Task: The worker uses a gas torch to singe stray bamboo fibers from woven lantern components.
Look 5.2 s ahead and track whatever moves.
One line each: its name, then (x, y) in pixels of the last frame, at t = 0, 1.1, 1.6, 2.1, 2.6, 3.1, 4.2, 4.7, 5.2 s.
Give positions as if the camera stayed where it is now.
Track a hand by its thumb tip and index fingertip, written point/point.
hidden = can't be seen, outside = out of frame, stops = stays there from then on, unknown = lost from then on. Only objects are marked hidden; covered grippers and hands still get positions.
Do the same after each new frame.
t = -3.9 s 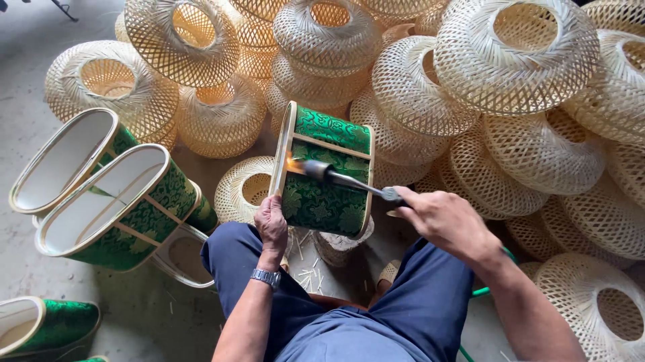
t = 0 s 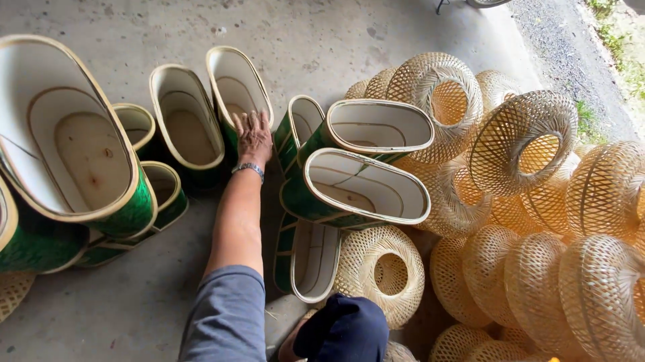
green oval lantern shell: (240, 106) (247, 159) stops
green oval lantern shell: (358, 191) (358, 199) (473, 257) outside outside outside outside stops
left hand: (265, 130)/(261, 108) (349, 206)/(342, 201) (446, 248)/(438, 242) outside outside outside outside/(407, 344) (404, 359)/(406, 339) outside/(409, 349)

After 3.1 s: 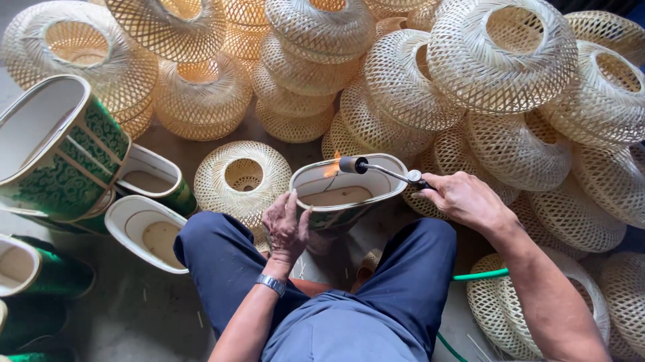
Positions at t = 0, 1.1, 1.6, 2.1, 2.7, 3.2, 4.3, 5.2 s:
gas torch with green hose: (388, 172) (357, 220) (405, 216) (447, 182) (423, 186) (459, 215) (437, 204) (393, 199)
green oval lantern shell: (346, 193) (338, 211) (338, 211) (338, 211) (344, 209) (345, 200) (345, 180) (339, 184)
left hand: (310, 212)/(295, 192) (259, 205)/(245, 196) (259, 202)/(247, 194) (263, 203)/(253, 195) (304, 221)/(303, 211) (301, 201)/(312, 194) (339, 215)/(330, 213) (292, 193)/(285, 195)
right hand: (423, 194)/(421, 183) (398, 243)/(396, 225) (441, 240)/(443, 225) (470, 206)/(477, 196) (457, 224)/(457, 208) (501, 251)/(495, 239) (473, 240)/(468, 227) (435, 234)/(427, 219)

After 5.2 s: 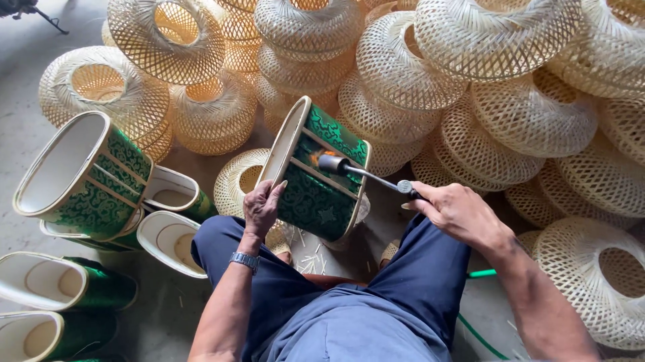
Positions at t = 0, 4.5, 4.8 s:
gas torch with green hose: (371, 176) hidden (418, 107)
green oval lantern shell: (319, 169) outside hidden
green oval lantern shell: (86, 176) (82, 195) (76, 171)
left hand: (283, 186)/(279, 189) (87, 195)/(88, 201) (73, 190)/(68, 194)

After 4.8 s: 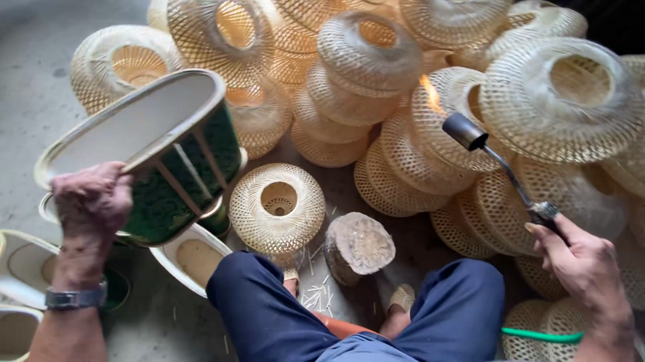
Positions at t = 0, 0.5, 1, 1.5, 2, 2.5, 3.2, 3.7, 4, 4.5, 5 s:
gas torch with green hose: (507, 171) (545, 224) (500, 250) (414, 248) (424, 277) (484, 267) (485, 229) (440, 241) (381, 244) (448, 229) (463, 251)
green oval lantern shell: (146, 159) (397, 221) (411, 249) (396, 251) (396, 251) (396, 251) (396, 251) (400, 240) (402, 236) (401, 237) (374, 228)
left hand: (132, 177)/(126, 180) (367, 235)/(363, 237) (377, 271)/(382, 245) (316, 237)/(302, 221) (304, 234)/(291, 222) (306, 233)/(297, 222) (318, 236)/(313, 226) (368, 263)/(368, 254) (363, 260)/(370, 251) (370, 263)/(371, 249) (358, 221)/(343, 224)
right hand: (539, 232)/(534, 220) (582, 288)/(576, 272) (534, 291)/(534, 280) (462, 283)/(448, 264) (482, 309)/(469, 286) (536, 300)/(536, 285) (516, 256)/(528, 249) (461, 247)/(472, 241) (407, 253)/(408, 248) (481, 246)/(481, 240) (517, 296)/(508, 271)

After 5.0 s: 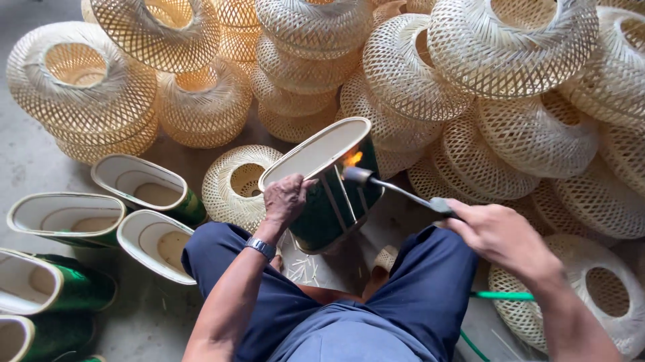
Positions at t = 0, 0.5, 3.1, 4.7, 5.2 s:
gas torch with green hose: (401, 191) (373, 188) hidden hidden hidden
green oval lantern shell: (324, 185) (308, 174) (4, 257) (7, 274) (7, 274)
green oval lantern shell: (157, 246) (157, 246) (157, 246) (181, 246) (153, 282)
left hand: (312, 182)/(299, 187) (280, 169)/(277, 178) outside (228, 271)/(233, 270) (181, 282)/(182, 287)
right hand: (452, 225)/(445, 203) (413, 212)/(408, 194) unknown

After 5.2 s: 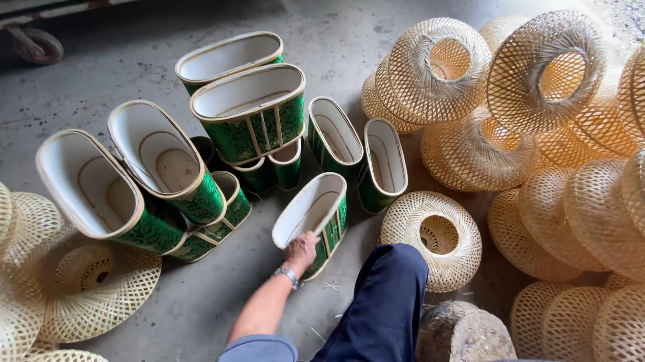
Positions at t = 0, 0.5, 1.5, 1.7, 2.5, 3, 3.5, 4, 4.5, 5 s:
green oval lantern shell: (313, 223) (419, 161) (536, 359) outside (541, 361) (541, 357) (541, 357) (541, 357) (541, 357) outside
left hand: (317, 240)/(312, 242) (378, 179)/(374, 177) (479, 349)/(483, 346) (484, 343)/(501, 318) (473, 328)/(483, 296) (463, 292)/(463, 262) (455, 269)/(449, 244) (457, 271)/(452, 246) (463, 287)/(464, 263) (481, 357)/(496, 350)

